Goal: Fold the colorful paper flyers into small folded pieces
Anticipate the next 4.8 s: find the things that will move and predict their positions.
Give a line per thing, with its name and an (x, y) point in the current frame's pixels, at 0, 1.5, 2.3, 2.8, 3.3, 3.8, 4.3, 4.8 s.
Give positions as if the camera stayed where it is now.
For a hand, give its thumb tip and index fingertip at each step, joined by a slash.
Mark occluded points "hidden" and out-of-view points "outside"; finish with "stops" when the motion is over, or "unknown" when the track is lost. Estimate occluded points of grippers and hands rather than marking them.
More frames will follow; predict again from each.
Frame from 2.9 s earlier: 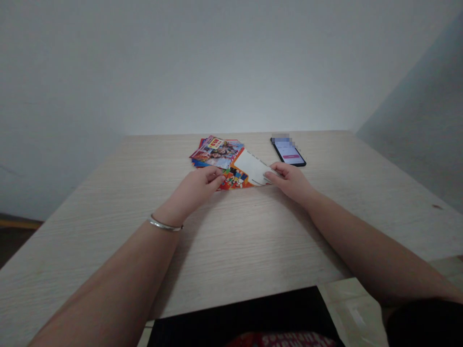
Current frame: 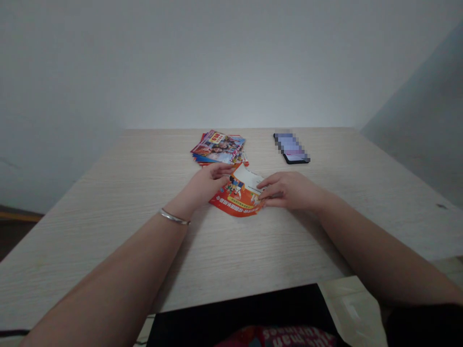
orange and blue paper flyer: (241, 192) (248, 188) (248, 190) (247, 190) (248, 191) (248, 191) (251, 194) (255, 198)
left hand: (230, 179)/(235, 170) (242, 181)/(246, 174) (243, 176)/(247, 166) (244, 175)/(245, 169) (244, 175)/(245, 168) (245, 176)/(244, 173) (248, 180)/(242, 173) (249, 185)/(250, 181)
right hand: (262, 205)/(257, 203) (253, 183)/(257, 175) (251, 185)/(248, 177) (252, 185)/(248, 174) (253, 185)/(249, 174) (254, 185)/(248, 178) (252, 181)/(251, 178) (250, 178)/(254, 182)

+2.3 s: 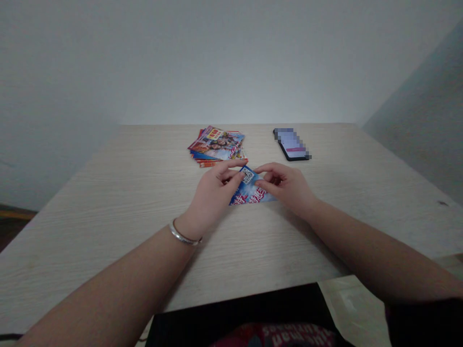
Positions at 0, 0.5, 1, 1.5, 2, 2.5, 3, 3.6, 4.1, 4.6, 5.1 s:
orange and blue paper flyer: (250, 189) (250, 189) (250, 191) (251, 191) (254, 193) (257, 197) (263, 186) (265, 185) (263, 186) (260, 190) (263, 184)
left hand: (246, 175)/(249, 165) (246, 174)/(247, 168) (246, 174)/(247, 167) (247, 175)/(247, 172) (250, 179)/(244, 172) (251, 184)/(253, 180) (246, 181)/(249, 174) (246, 180)/(250, 174) (247, 181)/(249, 175) (242, 186)/(246, 182) (246, 179)/(245, 176)
right hand: (253, 184)/(250, 175) (254, 185)/(250, 173) (255, 184)/(251, 173) (257, 184)/(250, 177) (254, 180)/(253, 177) (253, 177)/(257, 181) (270, 162)/(273, 166) (272, 161)/(275, 165) (270, 162)/(273, 166) (263, 168)/(266, 171) (271, 161)/(274, 164)

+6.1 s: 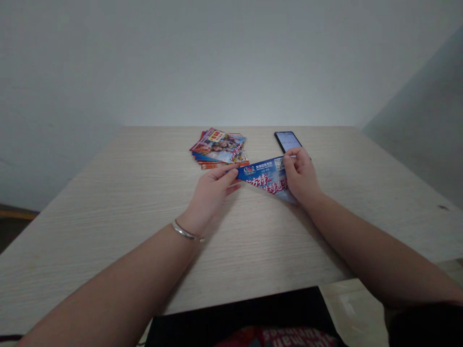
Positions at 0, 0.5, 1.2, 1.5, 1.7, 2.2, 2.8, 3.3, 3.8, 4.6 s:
orange and blue paper flyer: (269, 177) (269, 177) (265, 182) (265, 182) (265, 184) (265, 185) (265, 186) (264, 185) (265, 185) (268, 181)
left hand: (240, 169)/(242, 167) (237, 169)/(232, 158) (239, 171)/(237, 168) (242, 175)/(244, 169) (245, 176)/(246, 171) (245, 179)/(248, 173) (247, 180)/(247, 173) (247, 179)/(249, 174) (248, 179)/(249, 172) (237, 175)/(239, 172)
right hand: (281, 156)/(285, 158) (279, 154)/(283, 158) (262, 170)/(266, 166) (263, 169)/(268, 172) (261, 172)/(265, 175) (265, 168)/(268, 176) (259, 175)/(262, 175) (265, 168)/(267, 175) (266, 167)/(267, 176) (272, 162)/(273, 170)

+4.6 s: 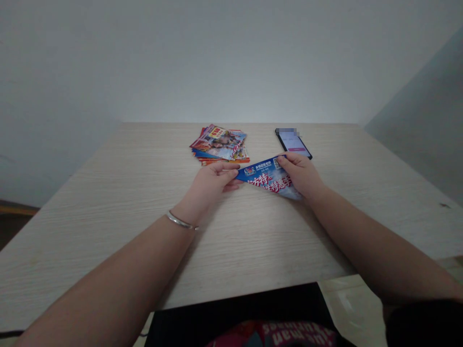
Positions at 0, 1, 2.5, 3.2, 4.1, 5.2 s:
orange and blue paper flyer: (268, 177) (264, 188) (260, 183) (256, 179) stops
left hand: (238, 172)/(240, 168) (240, 186)/(245, 183) (267, 220)/(261, 191) (264, 214)/(263, 191) (264, 208)/(263, 188) (264, 204)/(264, 186)
right hand: (273, 158)/(274, 167) (260, 172)/(264, 180) (255, 168)/(258, 177) (258, 170)/(253, 162) (271, 190)/(274, 182) (272, 186)/(273, 185)

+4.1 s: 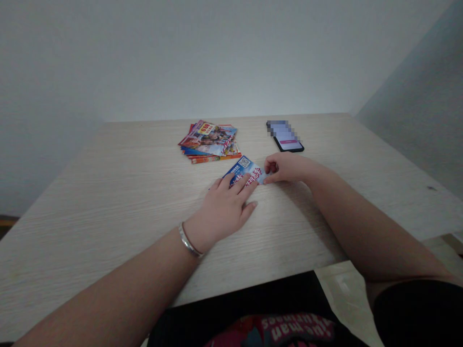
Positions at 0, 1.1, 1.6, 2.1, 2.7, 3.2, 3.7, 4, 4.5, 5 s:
orange and blue paper flyer: (245, 173) (246, 171) (243, 172) (241, 172) (247, 172) (245, 184) (240, 177) (240, 174) (238, 172) (236, 179)
left hand: (255, 203)/(255, 183) (256, 200)/(256, 181) (234, 203)/(230, 184) unknown
right hand: (263, 184)/(266, 176) (264, 180)/(265, 179) (261, 183)/(262, 181) (260, 184)/(262, 181) (258, 174)/(255, 161) (261, 198)/(252, 193) (259, 182)/(263, 188) (252, 172)/(262, 179) (249, 171)/(252, 174) (243, 171)/(249, 168)

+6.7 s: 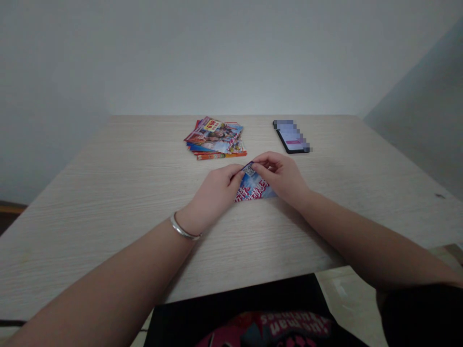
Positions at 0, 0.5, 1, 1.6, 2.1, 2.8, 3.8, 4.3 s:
orange and blue paper flyer: (252, 185) (256, 184) (260, 183) (261, 182) (258, 179) (257, 176) stops
left hand: (243, 173)/(249, 177) (247, 176)/(249, 168) (241, 176)/(245, 171) (260, 209)/(262, 188) (265, 219)/(259, 193) (262, 210)/(253, 192) (256, 204)/(239, 189) (257, 209)/(253, 187)
right hand: (250, 166)/(249, 166) (254, 161)/(262, 165) (260, 162)/(266, 166) (259, 164)/(262, 166) (259, 162)/(261, 165) (259, 159)/(261, 162) stops

